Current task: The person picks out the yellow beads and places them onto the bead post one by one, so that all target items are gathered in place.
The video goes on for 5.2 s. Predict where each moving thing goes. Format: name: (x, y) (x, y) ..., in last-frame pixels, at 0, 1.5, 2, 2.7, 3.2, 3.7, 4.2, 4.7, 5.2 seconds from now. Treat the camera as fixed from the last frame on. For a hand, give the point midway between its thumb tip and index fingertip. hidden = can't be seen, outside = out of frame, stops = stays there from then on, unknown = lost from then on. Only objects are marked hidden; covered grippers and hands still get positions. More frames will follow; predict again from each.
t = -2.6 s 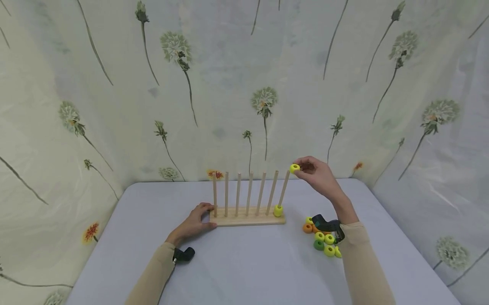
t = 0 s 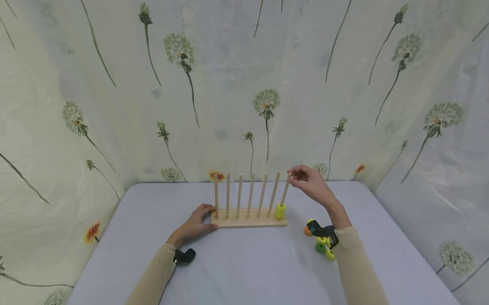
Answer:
right hand: (296, 176) (305, 182) (315, 191) (320, 202) (319, 211) (318, 217) stops

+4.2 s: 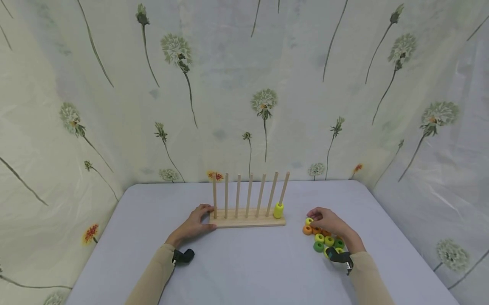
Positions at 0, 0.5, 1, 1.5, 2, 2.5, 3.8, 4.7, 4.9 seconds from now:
yellow bead: (309, 221) (308, 220) (308, 219) (309, 219) (310, 217) (310, 213) (307, 183) (297, 170) (295, 169)
right hand: (315, 218) (314, 218) (314, 217) (315, 216) (316, 214) (316, 210) (313, 181) (303, 169) (301, 168)

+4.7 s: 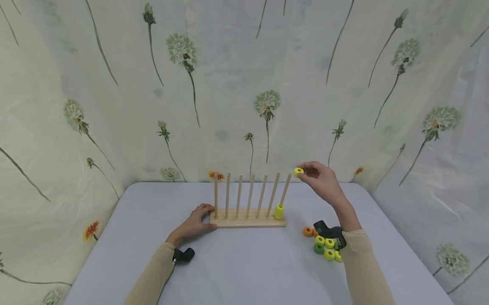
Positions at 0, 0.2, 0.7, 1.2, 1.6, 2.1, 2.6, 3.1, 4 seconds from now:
yellow bead: (299, 172) (296, 170) (293, 171) (292, 171) (290, 174) (289, 176) (281, 204) stops
right hand: (305, 171) (303, 169) (300, 170) (298, 170) (297, 173) (296, 175) (296, 176) (296, 177) (314, 192)

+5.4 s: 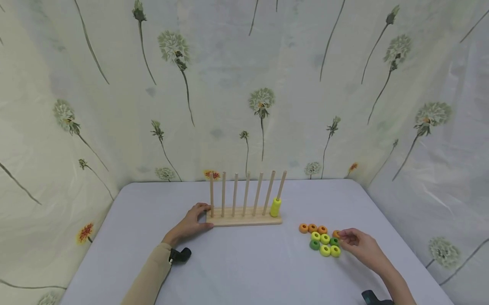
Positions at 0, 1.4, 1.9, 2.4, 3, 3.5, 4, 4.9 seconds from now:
yellow bead: (335, 251) (335, 250) (336, 250) (338, 249) (335, 242) (326, 227) (317, 206) (303, 177)
right hand: (344, 236) (341, 246) (341, 247) (343, 245) (341, 238) (331, 224) (323, 204) (309, 175)

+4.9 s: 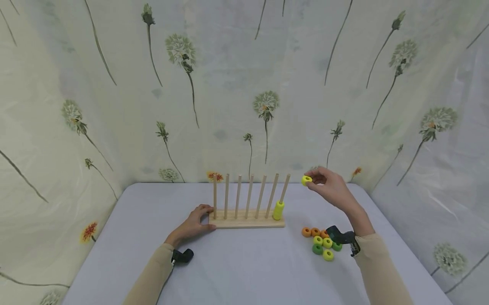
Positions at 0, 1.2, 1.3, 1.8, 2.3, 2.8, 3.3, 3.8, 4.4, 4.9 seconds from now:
yellow bead: (306, 180) (293, 172) (293, 172) (291, 171) (289, 174) (282, 199) stops
right hand: (313, 179) (300, 171) (299, 171) (297, 171) (295, 172) (295, 173) (295, 175) (296, 174) (301, 176) (312, 190)

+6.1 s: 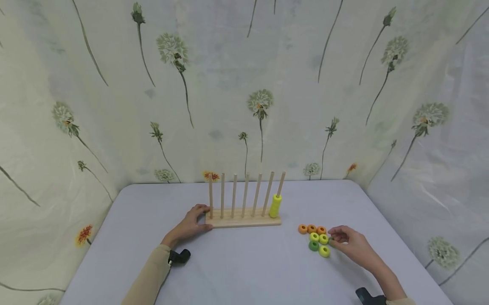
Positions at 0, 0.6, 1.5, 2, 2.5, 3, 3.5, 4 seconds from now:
yellow bead: (324, 251) (324, 251) (324, 251) (324, 251) (325, 247) (322, 238) (315, 225) (308, 207)
right hand: (336, 234) (332, 243) (330, 247) (331, 247) (331, 244) (328, 234) (322, 222) (314, 205)

